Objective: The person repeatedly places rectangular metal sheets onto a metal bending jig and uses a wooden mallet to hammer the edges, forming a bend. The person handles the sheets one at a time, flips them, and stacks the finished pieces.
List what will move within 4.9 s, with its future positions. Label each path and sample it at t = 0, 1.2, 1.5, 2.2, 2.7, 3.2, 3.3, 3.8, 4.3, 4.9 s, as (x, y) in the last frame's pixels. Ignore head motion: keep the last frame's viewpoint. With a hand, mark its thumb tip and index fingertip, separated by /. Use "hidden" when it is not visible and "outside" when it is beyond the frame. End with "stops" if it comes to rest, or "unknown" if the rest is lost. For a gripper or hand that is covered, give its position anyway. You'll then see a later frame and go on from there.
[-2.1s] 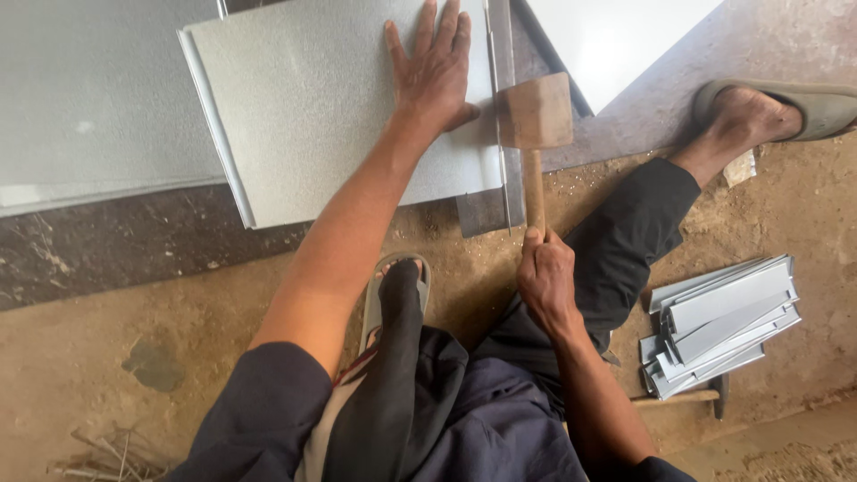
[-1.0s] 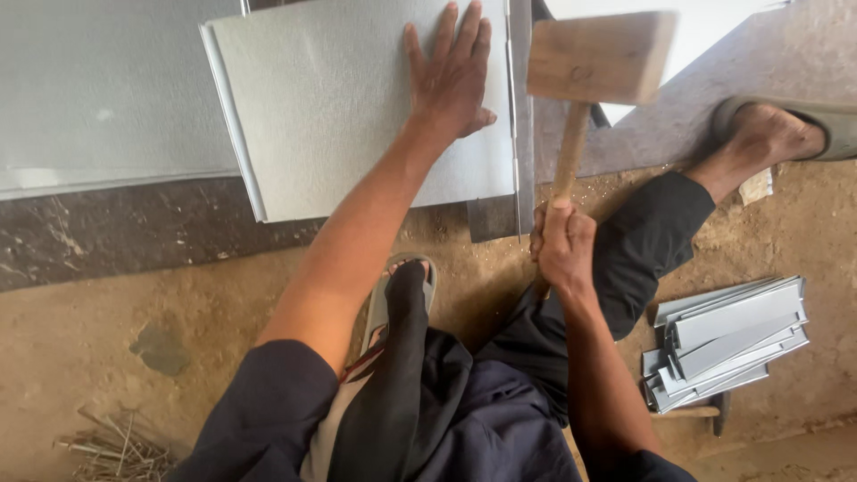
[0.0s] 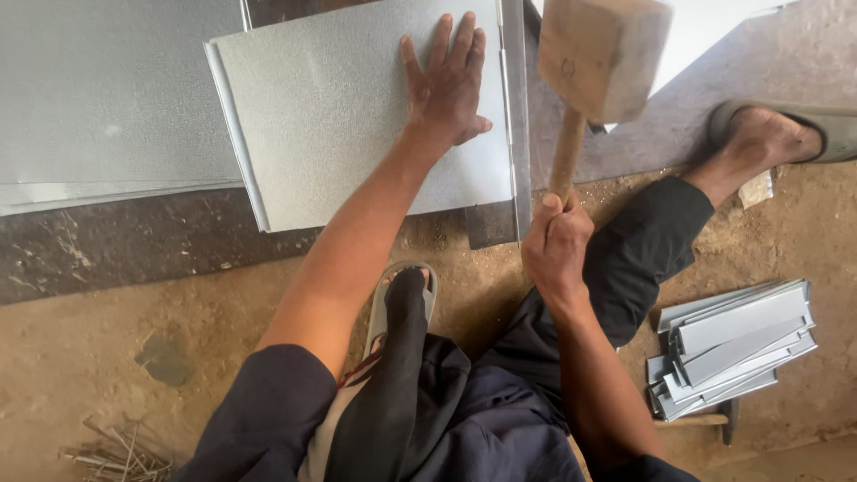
wooden mallet: (599, 64) (505, 101) (538, 140) (516, 196) (513, 171) (513, 125) (531, 124) (509, 121) (499, 97) (514, 61)
galvanized metal sheet with folded edges: (362, 110) (375, 112) (342, 84) (375, 108) (356, 80) (345, 94) (339, 102) (379, 108) (379, 94) (391, 79)
left hand: (487, 129)/(478, 29) (346, 182)/(359, 176) (395, 193)/(391, 173) (467, 202)/(472, 190) (460, 203)/(463, 194) (458, 210)/(458, 204) (454, 210)/(454, 205) (461, 215)/(465, 213) (458, 214)/(462, 212) (467, 215)/(474, 214)
right hand: (554, 190)/(547, 214) (508, 203)/(515, 230) (518, 245)/(511, 256) (512, 301)/(504, 313) (510, 288)/(505, 310) (508, 246)/(504, 270) (512, 248)/(502, 271) (505, 237)/(501, 259) (499, 224)/(499, 254) (499, 201)/(494, 233)

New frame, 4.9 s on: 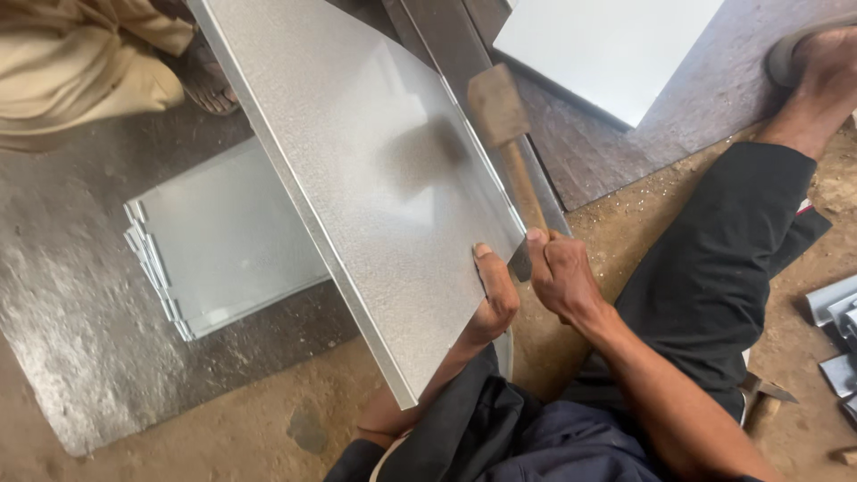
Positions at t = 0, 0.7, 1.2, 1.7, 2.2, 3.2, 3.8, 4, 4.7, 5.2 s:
wooden mallet: (498, 107) (466, 72) (437, 52) (513, 100) (536, 138) (508, 53) (524, 128) (544, 137) (582, 193) (626, 153)
galvanized metal sheet with folded edges: (375, 171) (384, 173) (378, 180) (363, 183) (406, 189) stops
left hand: (476, 256)/(477, 254) (484, 248)/(481, 244) (477, 252)/(481, 245) (427, 245)/(422, 245) (474, 284)/(483, 288) (498, 184)/(465, 102) (493, 175)/(452, 84) (495, 175)/(455, 84) (500, 178)/(459, 93) (508, 179)/(487, 149)
right hand: (530, 230)/(541, 261) (518, 193)/(529, 227) (498, 164)/(513, 196) (562, 199)/(575, 232) (580, 235)/(598, 270) (570, 177)/(575, 201) (584, 222)/(601, 248) (593, 235)/(602, 256) (620, 298)/(620, 314) (639, 250)/(629, 288)

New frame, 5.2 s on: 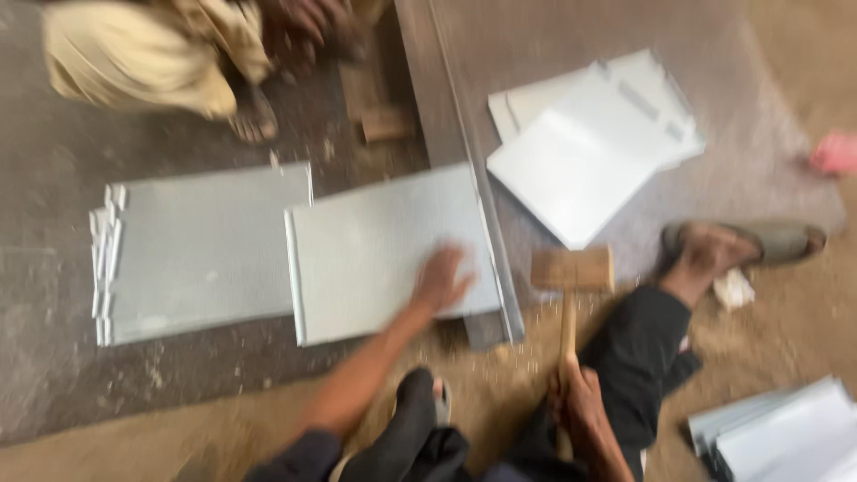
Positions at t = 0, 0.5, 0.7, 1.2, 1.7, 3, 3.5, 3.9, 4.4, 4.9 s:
wooden mallet: (572, 272) (560, 294) stops
galvanized metal sheet with folded edges: (391, 254) (393, 251) (395, 232) (419, 233) (406, 229) (372, 249) (379, 244) (379, 244) (379, 244) (387, 248)
long thin metal rod: (470, 158) (473, 160) (512, 203) (555, 302) (523, 327) hidden (494, 323) (457, 188) (461, 192) (464, 166)
left hand: (481, 271)/(470, 243) (396, 299)/(405, 290) (412, 310)/(412, 291) (357, 263)/(344, 254) (406, 315)/(420, 311) (289, 274)/(272, 273) (494, 339)/(504, 328) (444, 263)/(447, 246) (454, 233)/(453, 201) (481, 254)/(487, 237)
right hand: (569, 356)/(558, 387) (554, 343)/(566, 337) (565, 359)/(575, 346) (561, 304)/(572, 308) (527, 334)/(549, 341) unknown

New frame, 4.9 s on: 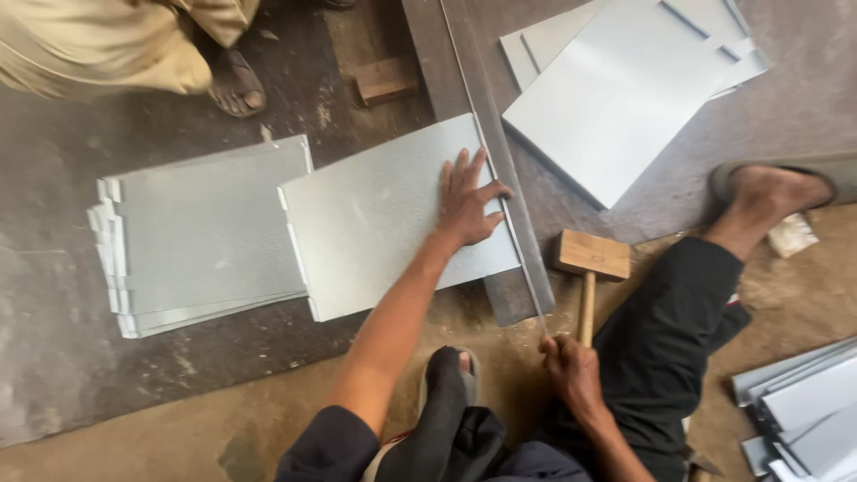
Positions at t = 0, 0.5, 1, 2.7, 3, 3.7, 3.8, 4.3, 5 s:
wooden mallet: (592, 256) (593, 256) (561, 237) (545, 222) (523, 223) (530, 242) (532, 250) (518, 264) (558, 240)
long thin metal rod: (478, 123) (479, 117) (483, 135) (483, 131) (480, 130) (502, 195) stops
left hand: (502, 216)/(507, 197) (501, 208)/(503, 183) (504, 208)/(505, 188) (496, 193)/(500, 174) (500, 201)/(500, 176) (502, 202)/(506, 187) stops
right hand: (546, 337)/(544, 345) (564, 316)/(570, 322) (581, 336)/(578, 361) (550, 305)/(557, 329) (556, 327)/(556, 323) (560, 338)/(567, 359) (561, 346)/(567, 362) (563, 353)/(573, 375) (581, 344)/(570, 375)

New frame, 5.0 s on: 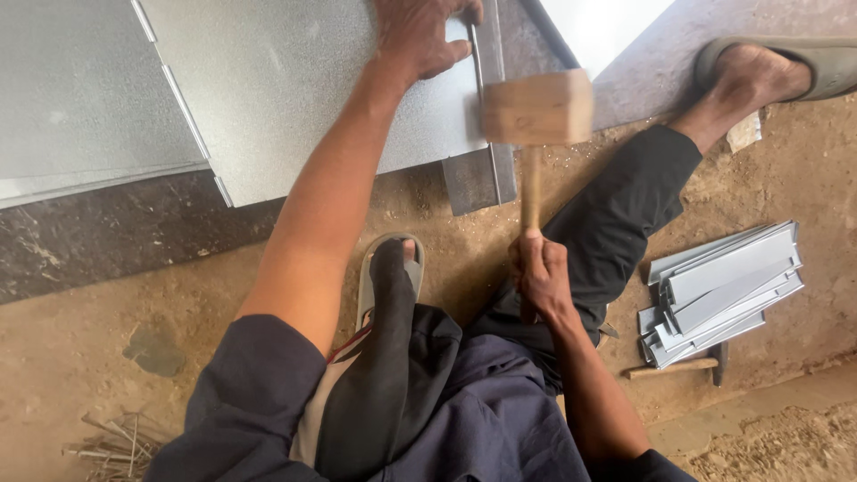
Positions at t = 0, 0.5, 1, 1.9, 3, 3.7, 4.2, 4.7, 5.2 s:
wooden mallet: (536, 111) (531, 103) outside outside outside (510, 30) (518, 87) outside (584, 11)
long thin metal rod: (474, 40) outside stops
left hand: (467, 49)/(472, 28) (470, 41)/(462, 5) (482, 64)/(464, 33) (489, 66)/(469, 58) (484, 66)/(468, 57) (464, 106)/outside stops
right hand: (532, 233)/(516, 262) (529, 211)/(521, 242) (509, 77)/(511, 108) (511, 118)/(518, 145) (531, 70)/(517, 115) (510, 170)/(513, 192) (516, 202)/(515, 218) (521, 131)/(522, 170) (532, 163)/(520, 197)

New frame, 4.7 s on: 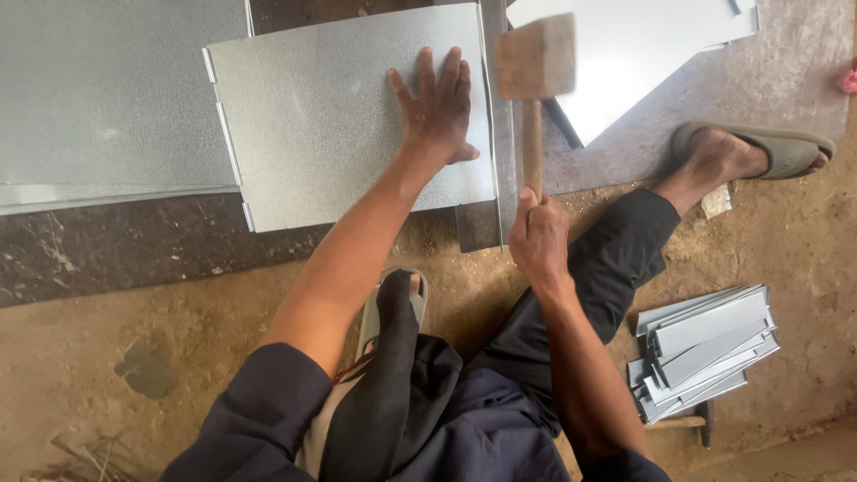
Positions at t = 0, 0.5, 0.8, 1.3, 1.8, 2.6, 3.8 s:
wooden mallet: (536, 62) (583, 94) (529, 150) (552, 125) (552, 73) (547, 70) (508, 150)
left hand: (474, 160)/(461, 61) (471, 162)/(462, 63) (461, 149)/(464, 55) (470, 160)/(461, 59) (471, 163)/(461, 61) (473, 164)/(462, 63) (451, 142)/(455, 109)
right hand: (528, 186)/(526, 219) (536, 214)/(523, 243) (520, 254)/(517, 273) (525, 232)/(522, 253) (522, 192)/(520, 220) (525, 191)/(524, 218) (510, 248)/(505, 280)

